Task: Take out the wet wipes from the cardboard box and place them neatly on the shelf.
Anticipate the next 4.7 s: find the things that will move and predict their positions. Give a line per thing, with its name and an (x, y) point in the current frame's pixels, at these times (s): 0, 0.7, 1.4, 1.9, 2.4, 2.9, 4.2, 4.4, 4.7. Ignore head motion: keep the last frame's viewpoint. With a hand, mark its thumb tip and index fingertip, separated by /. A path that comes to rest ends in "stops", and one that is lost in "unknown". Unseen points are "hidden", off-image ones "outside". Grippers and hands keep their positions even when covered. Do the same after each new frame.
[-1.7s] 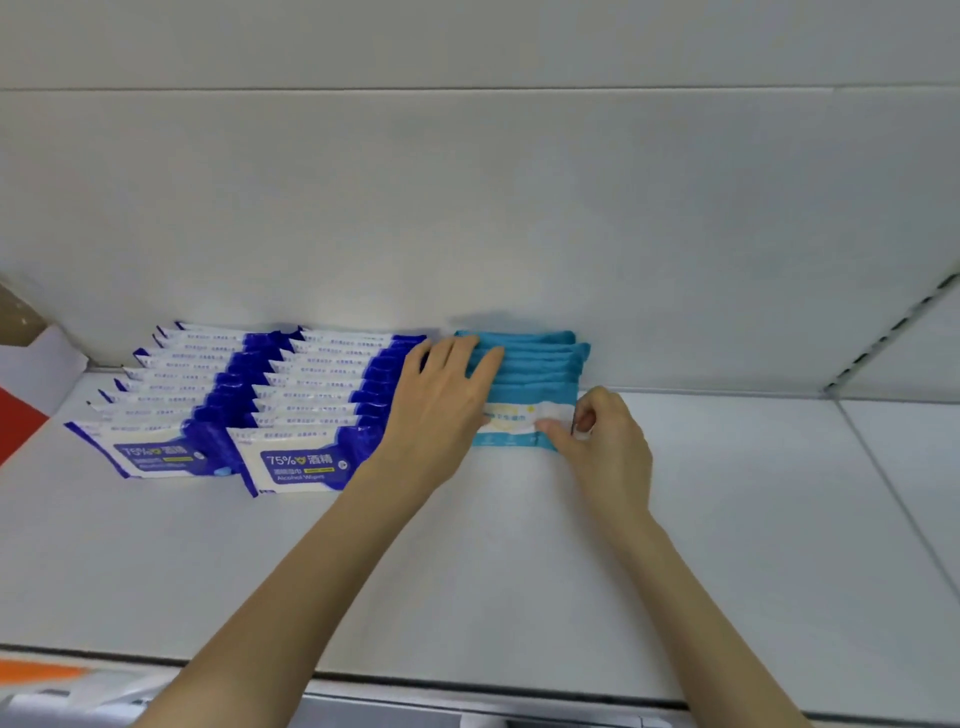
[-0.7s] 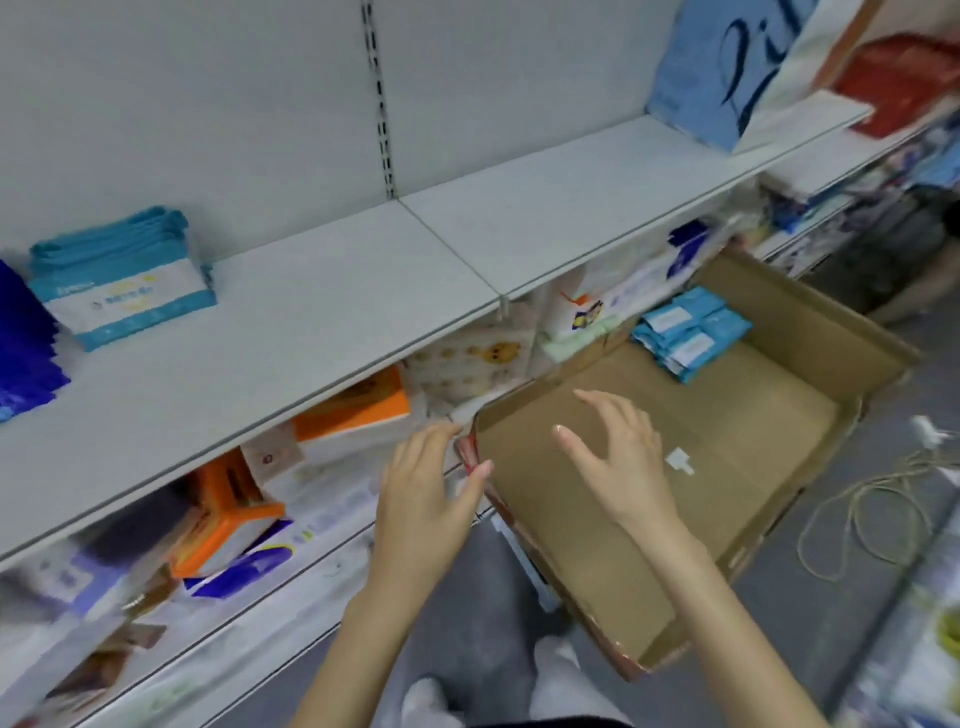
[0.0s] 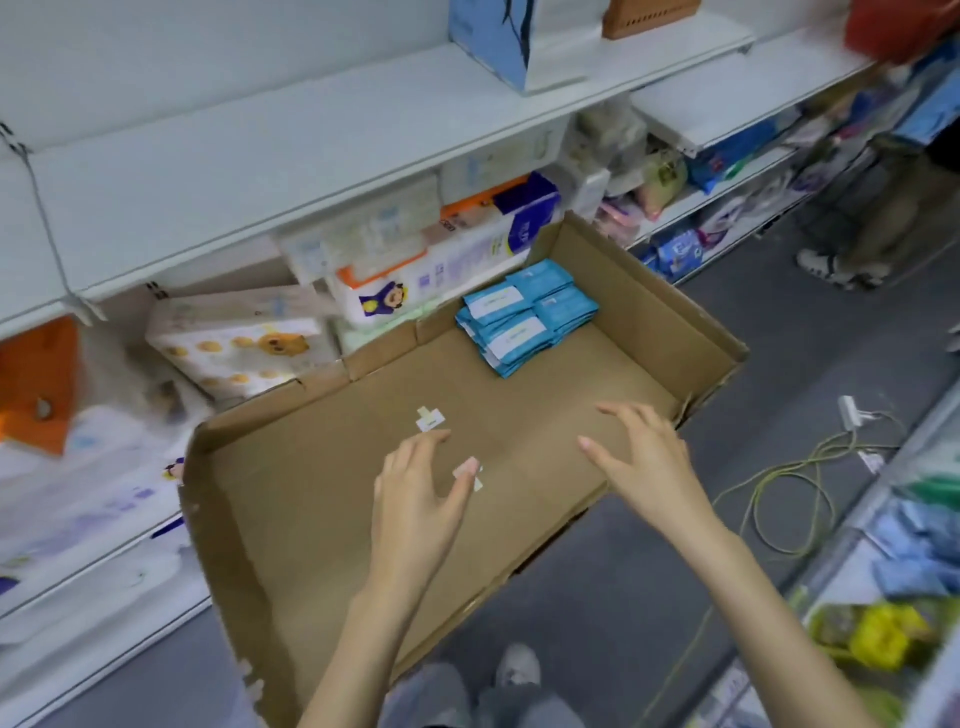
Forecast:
teal wet wipes pack: (494, 303) (494, 303) (494, 302) (480, 336) (412, 538) outside outside outside outside
teal wet wipes pack: (516, 338) (516, 338) (515, 335) (548, 342) (577, 438) (306, 704) outside outside outside
left hand: (471, 462)/(452, 437) (475, 341)/(458, 334) (495, 302)/(481, 309) (470, 333)/(468, 330) (403, 553)/(382, 534) outside outside outside outside
right hand: (580, 436)/(596, 401) (546, 358)/(549, 359) (520, 333)/(525, 338) (549, 352)/(552, 346) (601, 445)/(572, 424) (375, 687)/(331, 625) outside outside outside

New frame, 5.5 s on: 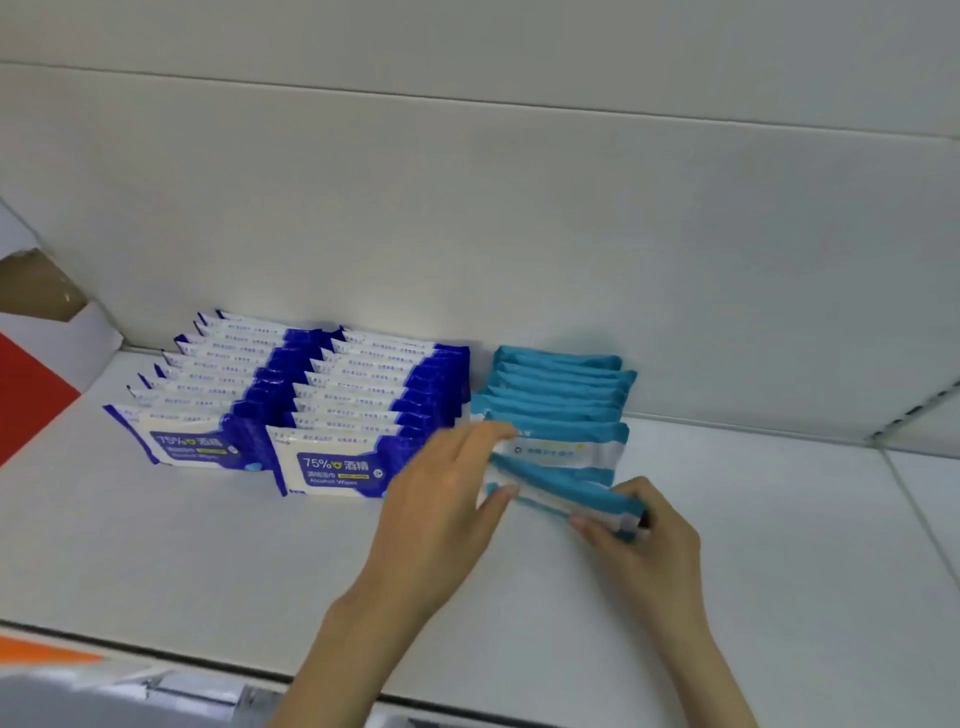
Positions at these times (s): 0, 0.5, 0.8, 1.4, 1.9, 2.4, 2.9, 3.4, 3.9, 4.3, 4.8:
teal wet wipes pack: (562, 495) (556, 460) (548, 458) stops
left hand: (517, 490)/(515, 433) (516, 476)/(515, 403) (529, 614)/(519, 530) outside outside unknown
right hand: (573, 520)/(598, 511) (578, 486)/(617, 473) (629, 590)/(663, 553) outside unknown

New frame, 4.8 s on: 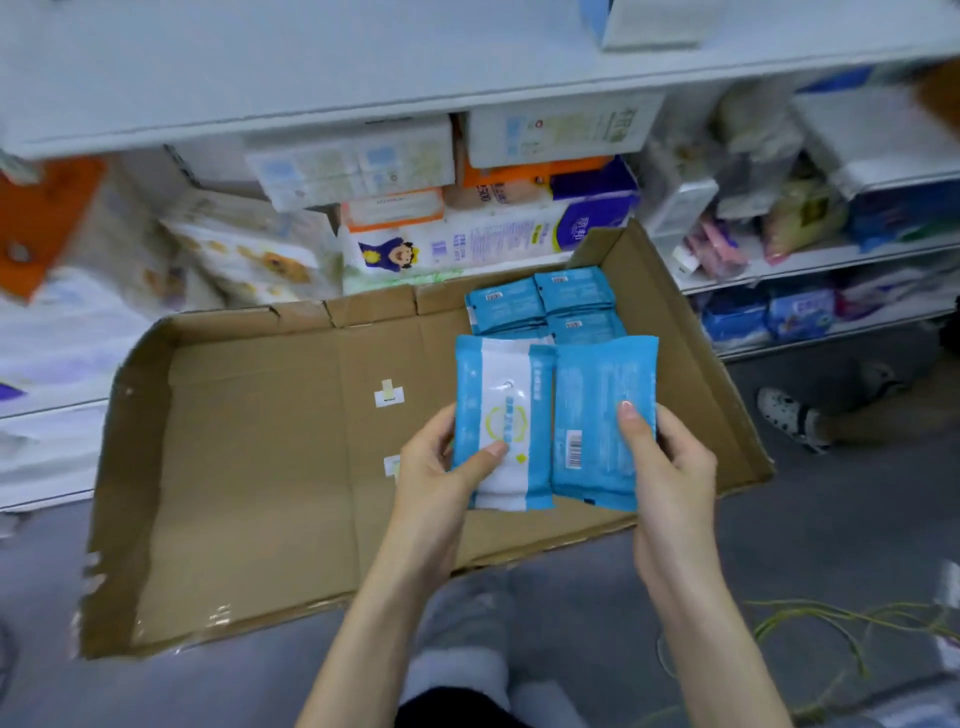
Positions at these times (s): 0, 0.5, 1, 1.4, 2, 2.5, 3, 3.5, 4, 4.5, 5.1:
teal wet wipes pack: (504, 423) outside hidden hidden outside outside outside outside outside outside outside
teal wet wipes pack: (605, 420) (171, 716) outside outside outside outside outside outside outside outside hidden
left hand: (510, 449)/(497, 405) outside unknown
right hand: (623, 404)/(602, 403) outside outside unknown

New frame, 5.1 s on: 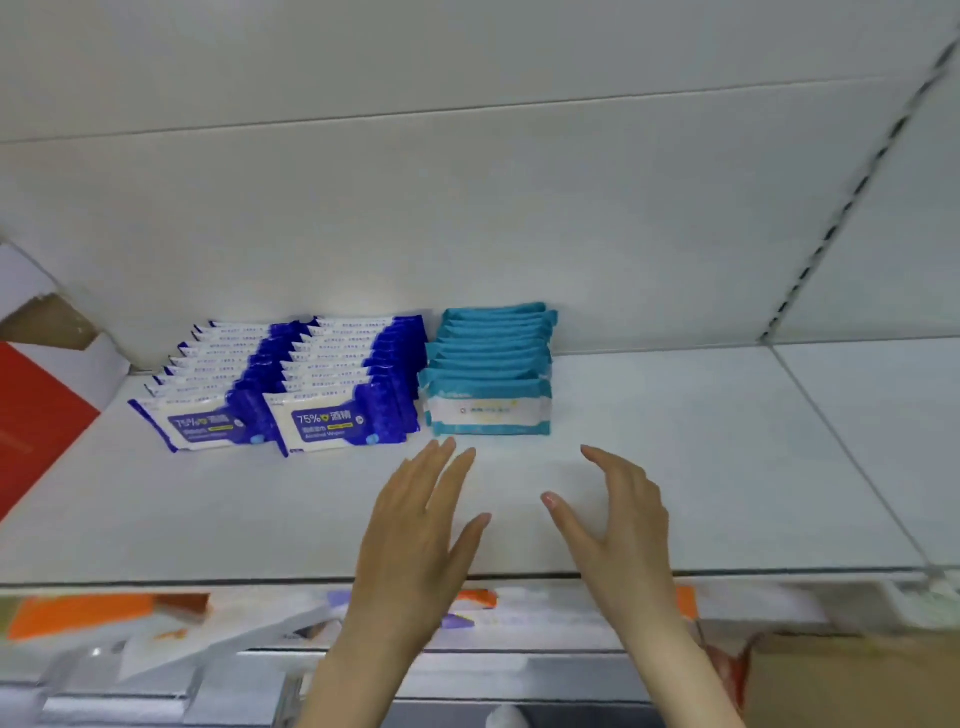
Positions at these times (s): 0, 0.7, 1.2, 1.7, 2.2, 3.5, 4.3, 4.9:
left hand: (489, 514)/(468, 450) outside outside outside outside outside unknown
right hand: (546, 494)/(578, 448) outside outside outside outside outside unknown

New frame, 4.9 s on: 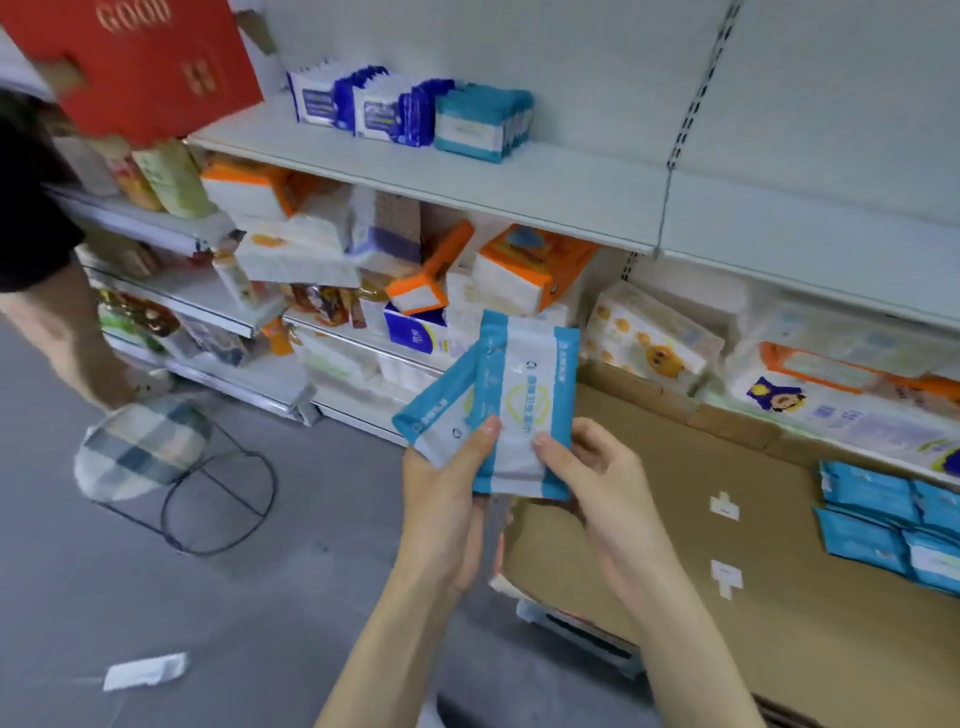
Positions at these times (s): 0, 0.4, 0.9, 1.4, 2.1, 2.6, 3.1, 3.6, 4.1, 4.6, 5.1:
teal wet wipes pack: (446, 416) (293, 306) (356, 198) (388, 144) (448, 148) (475, 139) stops
teal wet wipes pack: (523, 405) (404, 290) (464, 197) (474, 132) (475, 116) (475, 116) hidden hidden hidden hidden hidden
left hand: (496, 422)/(484, 384) (269, 290)/(286, 288) (351, 202)/(346, 187) (383, 139)/(381, 137) (439, 151)/(438, 135) (455, 141)/(441, 100) (443, 140)/(431, 116) (400, 240)/(403, 231) (509, 332)/(510, 315) (891, 646)/(856, 599) (861, 615)/(830, 584)
right hand: (532, 441)/(535, 427) (430, 309)/(435, 296) (483, 201)/(491, 192) (493, 144)/(501, 130) (481, 155)/(495, 136) (486, 147)/(501, 152) (493, 146)/(515, 138) (476, 279)/(504, 267) (607, 401)/(653, 394) outside outside

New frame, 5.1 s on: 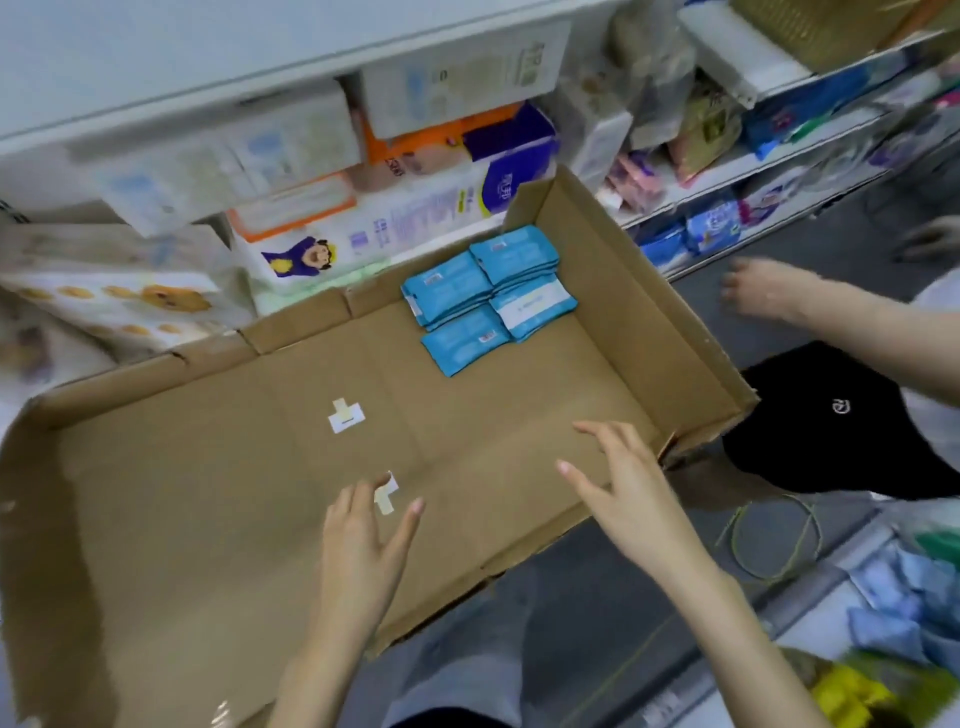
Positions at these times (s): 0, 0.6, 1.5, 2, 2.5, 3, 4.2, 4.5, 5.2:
teal wet wipes pack: (465, 339) (468, 332) (482, 352) (461, 626) outside hidden hidden hidden outside
teal wet wipes pack: (533, 306) (531, 300) (579, 398) (665, 547) outside outside outside outside outside
left hand: (418, 500)/(394, 477) (472, 332)/(440, 346) (486, 355)/(477, 349) (479, 649)/(432, 595) outside unknown
right hand: (560, 458)/(571, 417) (529, 304)/(554, 279) (581, 407)/(589, 397) (684, 550)/(666, 501) outside unknown

